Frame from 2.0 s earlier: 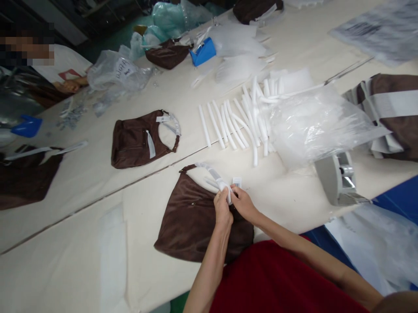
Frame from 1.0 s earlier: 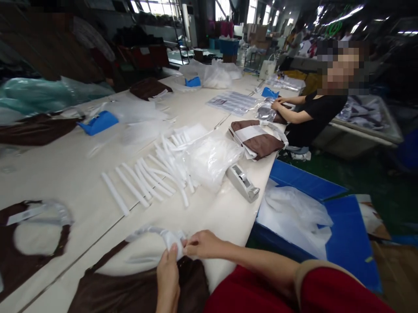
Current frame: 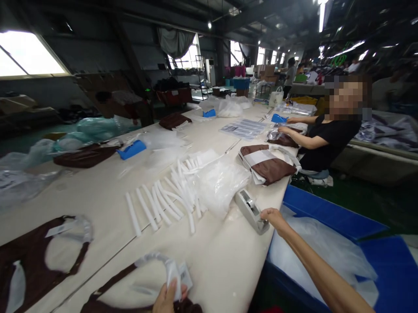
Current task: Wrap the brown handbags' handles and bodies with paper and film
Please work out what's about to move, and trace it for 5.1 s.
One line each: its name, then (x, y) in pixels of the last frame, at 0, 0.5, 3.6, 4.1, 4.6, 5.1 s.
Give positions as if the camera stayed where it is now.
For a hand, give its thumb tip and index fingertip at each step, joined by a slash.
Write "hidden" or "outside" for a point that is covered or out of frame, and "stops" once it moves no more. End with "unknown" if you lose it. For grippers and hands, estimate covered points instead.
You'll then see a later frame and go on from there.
brown handbag: (134, 306) outside outside outside outside outside
small white wrapping paper: (173, 278) (178, 276) (190, 252) (185, 260) (179, 270) (173, 273)
left hand: (179, 276)/(181, 284) (182, 276)/(182, 285) outside (69, 311)/outside outside outside
right hand: (263, 214)/(264, 217) (276, 235)/(281, 239) (183, 278)/(186, 267) unknown

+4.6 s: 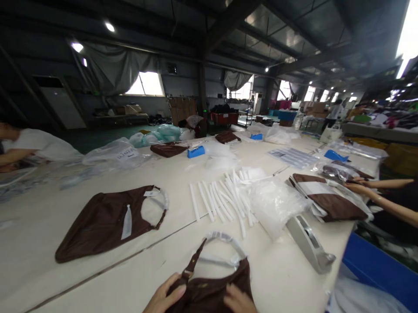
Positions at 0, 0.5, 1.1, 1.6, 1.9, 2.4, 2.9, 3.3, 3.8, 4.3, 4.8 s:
brown handbag: (209, 296) outside outside outside outside outside outside outside outside outside outside
small white wrapping paper: (242, 256) (235, 256) (236, 251) (237, 247) (238, 245) hidden hidden hidden hidden hidden hidden
small white wrapping paper: hidden hidden hidden (289, 224) (306, 230) outside (204, 287) (196, 286) (194, 270) (199, 260) (194, 260)
left hand: (186, 280)/(187, 282) (204, 299)/(201, 300) unknown
right hand: (232, 308)/(226, 288) (219, 286)/(217, 272) (293, 224)/(290, 224) (289, 230)/(292, 234) (319, 236)/(324, 243) outside/(236, 304) (202, 287)/(204, 280) (192, 295)/(196, 288) (192, 282)/(197, 270) (203, 272)/(205, 265) (208, 266)/(204, 267)

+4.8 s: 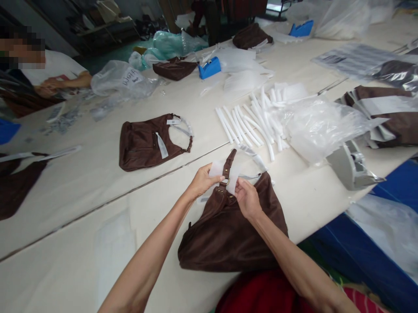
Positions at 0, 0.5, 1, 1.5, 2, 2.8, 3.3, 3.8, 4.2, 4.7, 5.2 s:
brown handbag: (232, 233) (236, 228) (241, 227) (245, 226) (240, 225) (249, 234) (270, 215) (272, 213) (274, 213) (273, 216) (268, 226)
small white wrapping paper: (225, 176) (222, 173) (221, 180) (226, 182) (222, 186) (244, 202) (251, 188) (250, 189) (251, 187) (254, 188) (251, 194)
piece of clear tape: hidden hidden hidden hidden hidden hidden hidden (371, 169) (389, 181) (355, 196) (258, 193)
left hand: (227, 178)/(222, 173) (222, 178)/(220, 177) (224, 179)/(230, 179) (231, 176)/(235, 178) (225, 177)/(228, 184) (246, 203)/(242, 205) (257, 189)/(251, 196) (257, 189)/(249, 195) (260, 188)/(249, 193) (260, 189)/(254, 195) (252, 193)/(251, 198)
right hand: (238, 180)/(234, 181) (227, 177)/(227, 185) (225, 180)/(227, 190) (229, 183)/(227, 186) (232, 200)/(230, 201) (240, 179)/(243, 194) (376, 173)/(369, 179) (369, 163)/(368, 168) (393, 175)/(389, 181) (357, 191)/(357, 198) (260, 193)/(265, 198)

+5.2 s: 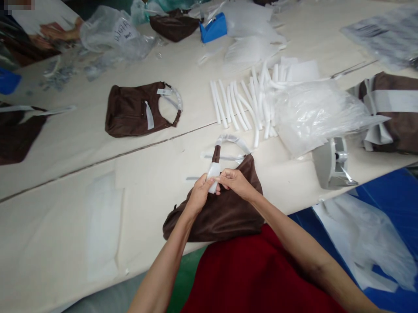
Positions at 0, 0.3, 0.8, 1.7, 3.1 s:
brown handbag: (222, 209) (218, 208) (217, 205) (216, 195) (213, 197)
small white wrapping paper: (213, 177) (212, 178) (206, 175) (203, 169) (188, 144)
left hand: (215, 177)/(215, 182) (212, 178)/(215, 182) (209, 175)/(214, 175) (205, 167)/(207, 162) (190, 139)/(187, 135)
right hand: (217, 178)/(226, 184) (214, 178)/(223, 184) (211, 177)/(213, 181) (208, 165)/(208, 172) (246, 146)/(248, 143)

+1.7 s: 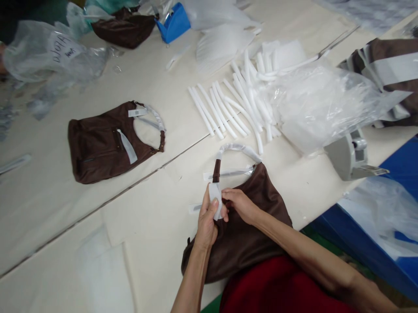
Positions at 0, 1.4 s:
brown handbag: (240, 230) (232, 224)
small white wrapping paper: (215, 200) (185, 169)
left hand: (217, 199)/(214, 186) (186, 163)/(181, 158)
right hand: (220, 195)/(222, 203) (252, 155)/(252, 150)

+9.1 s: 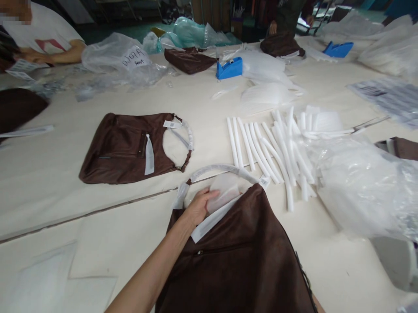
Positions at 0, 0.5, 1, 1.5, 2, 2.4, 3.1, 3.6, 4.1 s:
brown handbag: hidden (238, 285) (213, 269) (227, 312) (202, 287) (204, 285) (233, 297) (240, 263) (248, 256)
small white wrapping paper: hidden (183, 198) (190, 211) hidden hidden hidden (193, 252) (186, 221) (190, 212)
long white paper strip: (221, 190) (216, 184) (216, 184) (242, 301) (240, 278) outside outside outside outside
left hand: (220, 189)/(220, 189) (226, 294)/(224, 247) (225, 291)/(217, 262) (247, 289)/(231, 261) (219, 267)/(210, 229) (220, 267)/(211, 228) (257, 273)/(242, 249) (254, 280)/(251, 270) outside/(249, 281)

